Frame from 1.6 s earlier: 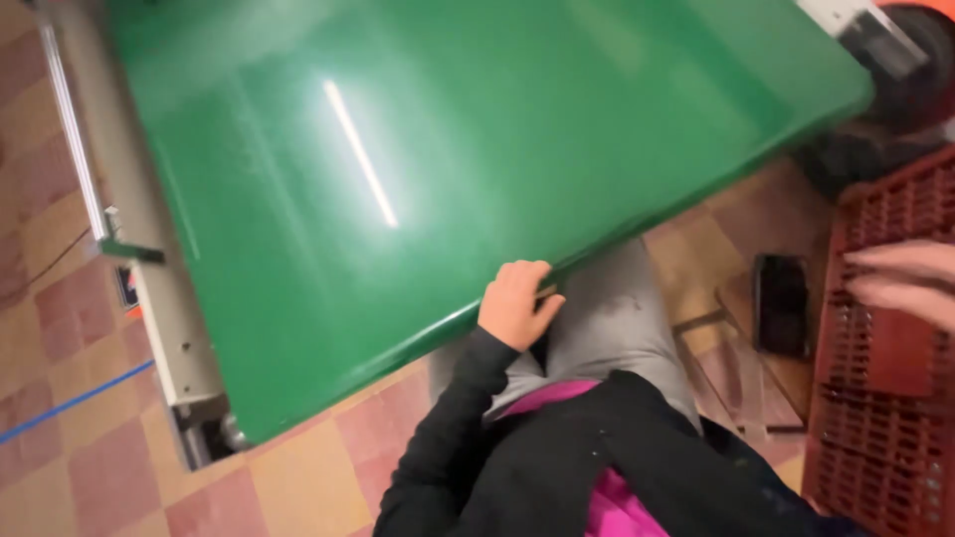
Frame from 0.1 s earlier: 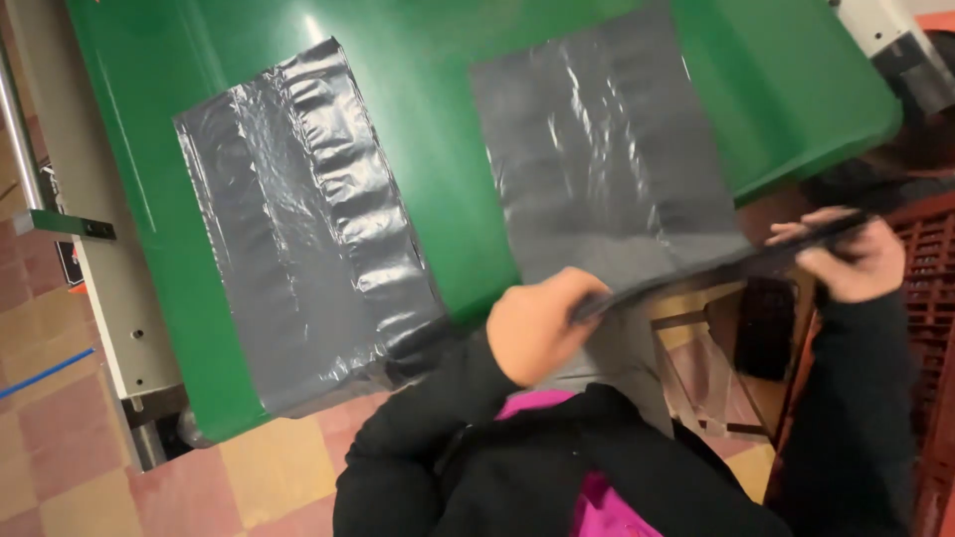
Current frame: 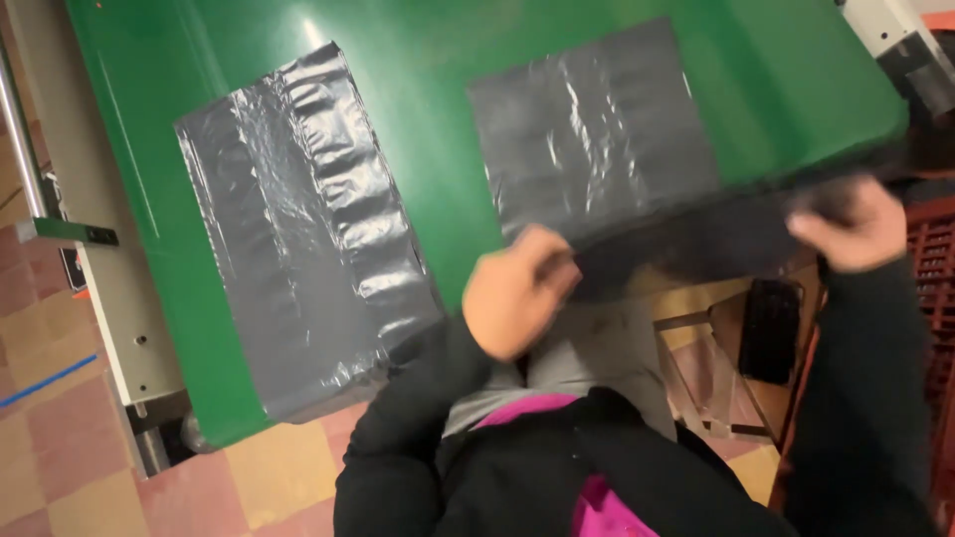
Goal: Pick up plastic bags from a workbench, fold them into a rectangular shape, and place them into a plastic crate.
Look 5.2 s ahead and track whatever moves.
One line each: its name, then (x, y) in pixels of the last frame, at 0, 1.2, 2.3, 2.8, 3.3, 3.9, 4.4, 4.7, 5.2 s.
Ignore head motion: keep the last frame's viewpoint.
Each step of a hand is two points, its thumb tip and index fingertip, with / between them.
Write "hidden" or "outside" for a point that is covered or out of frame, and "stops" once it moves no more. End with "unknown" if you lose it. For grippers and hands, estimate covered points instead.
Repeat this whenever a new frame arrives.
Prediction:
dark grey plastic bag: (627, 194) (598, 192) (657, 205) (681, 204) (687, 200) (646, 175) stops
dark grey plastic bag: (306, 236) (306, 236) (306, 236) (306, 236) (306, 236) (334, 334) (381, 244) (378, 228) (387, 224)
left hand: (566, 266)/(560, 247) (521, 154)/(565, 149) (644, 223)/(629, 235) (659, 166)/(630, 169) (629, 215)/(591, 181) (335, 450)/(342, 449) (240, 259)/(275, 262) (302, 237)/(295, 242) (348, 240)/(352, 224)
right hand: (789, 219)/(808, 204) (614, 90)/(613, 64) (634, 273)/(623, 251) (702, 242)/(707, 227) (665, 274)/(698, 278) (512, 375)/(513, 355) (463, 147)/(451, 153) (434, 140)/(451, 132) (409, 135)/(400, 108)

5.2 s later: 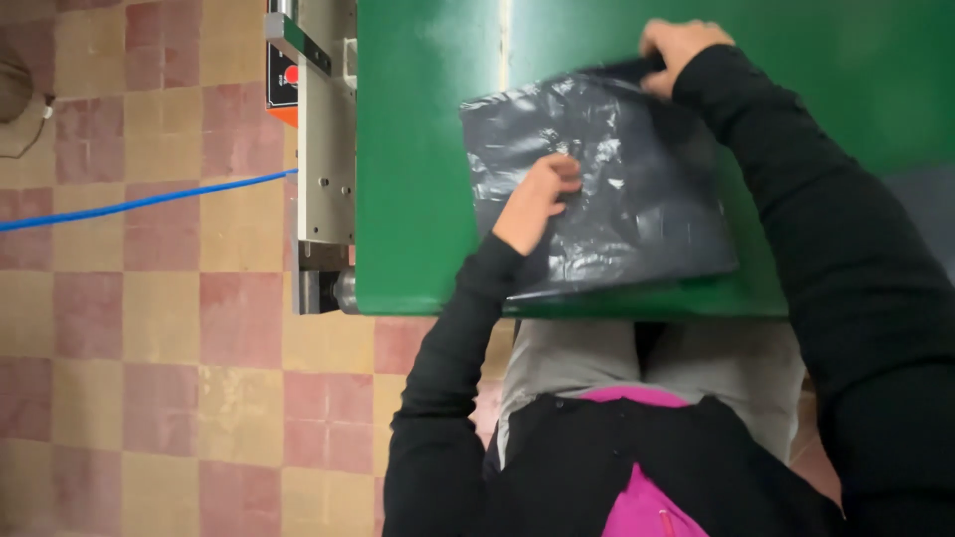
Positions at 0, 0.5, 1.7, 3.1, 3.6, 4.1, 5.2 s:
dark grey plastic bag: (925, 216) (925, 216) (925, 216) hidden outside hidden hidden
dark grey plastic bag: (600, 182) (592, 252) (708, 249) hidden outside hidden hidden
left hand: (565, 187)/(564, 167) (439, 244)/(475, 222) (662, 212)/(642, 203) outside (801, 307)/(791, 292) (775, 330)/(779, 311) (828, 310)/(858, 291)
right hand: (645, 85)/(651, 49) (683, 258)/(678, 261) (701, 271)/(691, 254) unknown

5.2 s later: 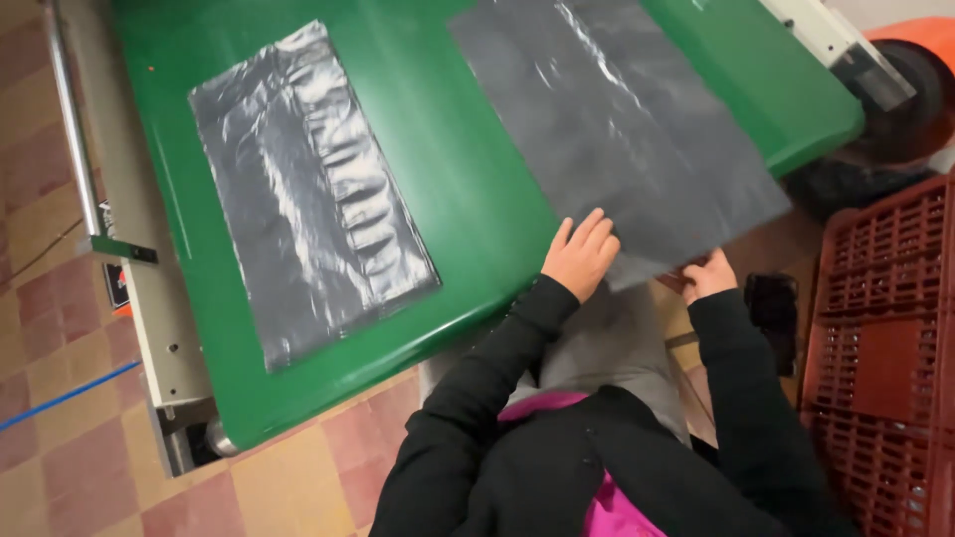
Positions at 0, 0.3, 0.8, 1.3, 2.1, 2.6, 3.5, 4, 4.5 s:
dark grey plastic bag: (619, 127) (623, 199) (591, 161) (590, 169) (600, 177) (616, 185) (644, 196) (660, 179) (647, 168)
dark grey plastic bag: (310, 194) (310, 194) (310, 194) (310, 194) (310, 194) (310, 194) (310, 194) (310, 194) (318, 253)
left hand: (605, 262)/(609, 238) (602, 314)/(621, 294) (498, 121)/(481, 121) (514, 127)/(488, 92) (497, 178)/(495, 170) (612, 209)/(585, 159) (597, 183)/(581, 188) (582, 296)/(540, 244) (400, 401)/(387, 386)
right hand: (688, 265)/(696, 233) (795, 251)/(793, 242) (651, 91)/(676, 82) (610, 80)/(605, 34) (691, 167)/(678, 159) (596, 211)/(605, 144) (667, 228)/(665, 215) (618, 260)/(650, 239) (448, 353)/(424, 347)

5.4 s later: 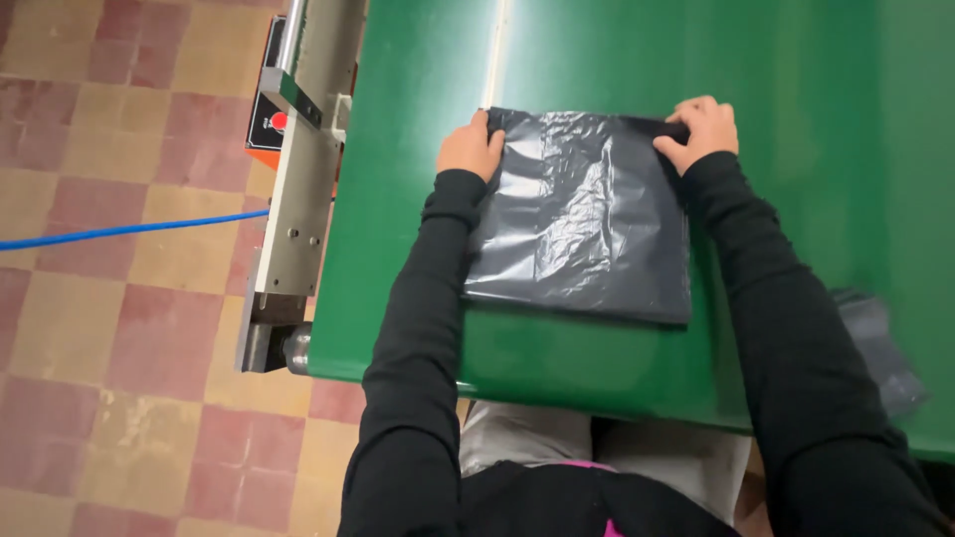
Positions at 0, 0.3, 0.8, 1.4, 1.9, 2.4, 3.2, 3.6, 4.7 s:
dark grey plastic bag: (876, 351) (876, 351) (876, 351) (876, 351) (876, 351) (876, 351) (810, 358) outside outside
dark grey plastic bag: (582, 216) (586, 219) (575, 253) (583, 256) (606, 265) (776, 329) (773, 321) outside outside
left hand: (502, 132)/(485, 122) (567, 172)/(545, 139) (433, 194)/(499, 205) (496, 315)/(501, 306) (588, 257)/(579, 258) (792, 356)/(780, 333) (832, 327)/(829, 301) outside (856, 455)/(871, 440)
right hand: (657, 142)/(673, 127) (647, 156)/(668, 124) (675, 302)/(674, 300) (587, 349)/(583, 319) (639, 323)/(636, 308) (846, 372)/(928, 389) (881, 389)/outside outside outside

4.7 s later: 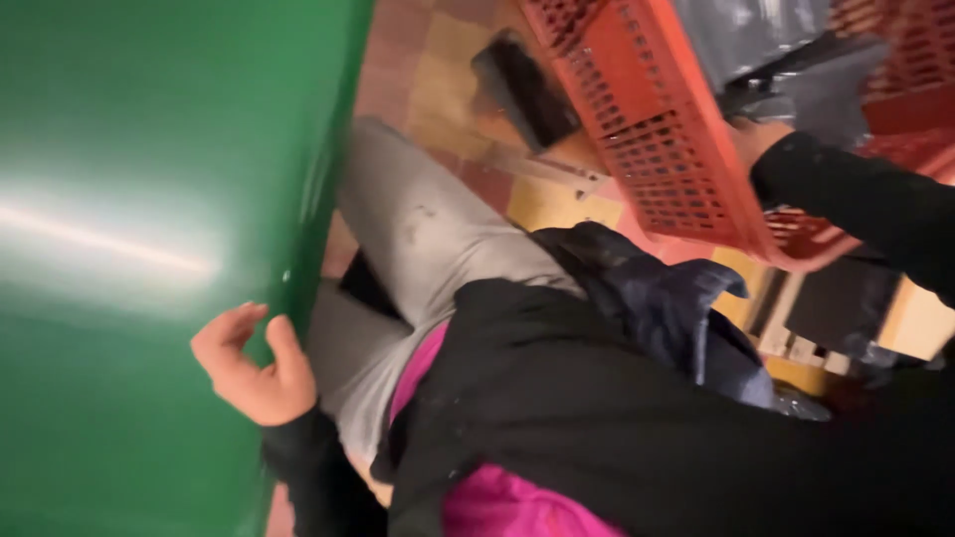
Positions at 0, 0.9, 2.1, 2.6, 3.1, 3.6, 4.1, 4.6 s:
dark grey plastic bag: hidden (279, 175) (255, 161) (281, 182) (256, 195) (321, 157) (333, 159) (331, 198)
left hand: (281, 317)/(252, 309) (403, 270)/(390, 259) (159, 216)/(114, 209) (156, 289)/(210, 225) (299, 299)/(249, 290) (217, 159)/(293, 192) (303, 164)/(289, 176) (314, 360)/(243, 342)
right hand: (706, 147)/(703, 128) (489, 213)/(443, 153) (220, 60)/(175, 10) (308, 109)/(296, 112) (342, 154)/(335, 146) (393, 212)/(392, 207) (358, 169)/(376, 160) (326, 243)/(279, 193)

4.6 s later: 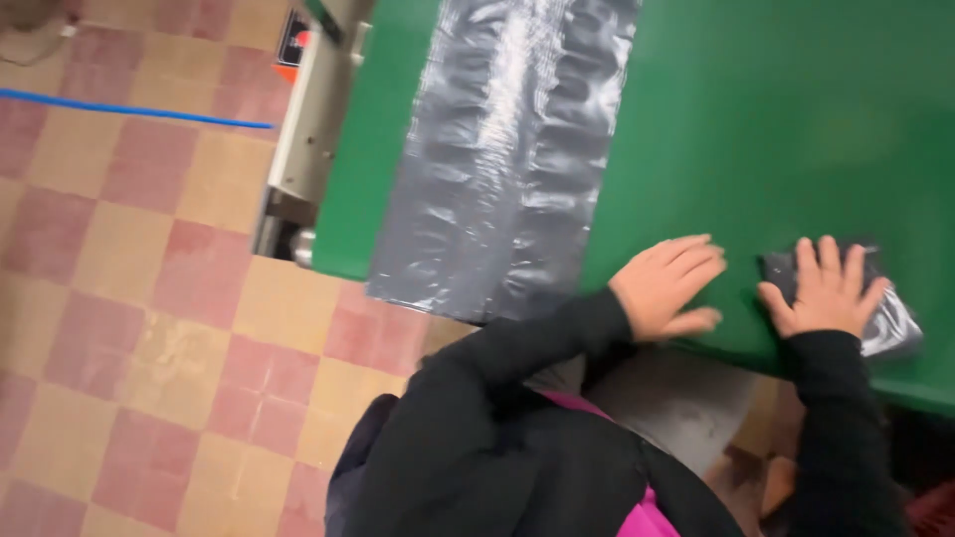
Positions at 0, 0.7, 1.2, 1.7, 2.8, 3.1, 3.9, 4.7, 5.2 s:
dark grey plastic bag: (840, 298) (764, 263) (764, 263) (764, 263) (764, 263) (764, 263) hidden (783, 262) (949, 421)
dark grey plastic bag: (504, 142) (489, 157) (524, 166) (522, 171) (500, 181) (503, 212) (777, 250) (754, 251) (908, 402)
left hand: (709, 320)/(722, 260) (364, 289)/(371, 274) (422, 62)/(416, 59) (467, 84)/(445, 61) (412, 230)/(409, 218) (465, 139)/(477, 192) (784, 193)/(764, 173) (796, 229)/(780, 193) (845, 351)/(906, 329)
right hand: (761, 290)/(806, 245) (545, 324)/(540, 308) (587, 65)/(603, 64) (566, 100)/(581, 76) (478, 234)/(472, 204) (491, 264)/(484, 246) (827, 257)/(908, 268) (835, 268)/(861, 257) outside

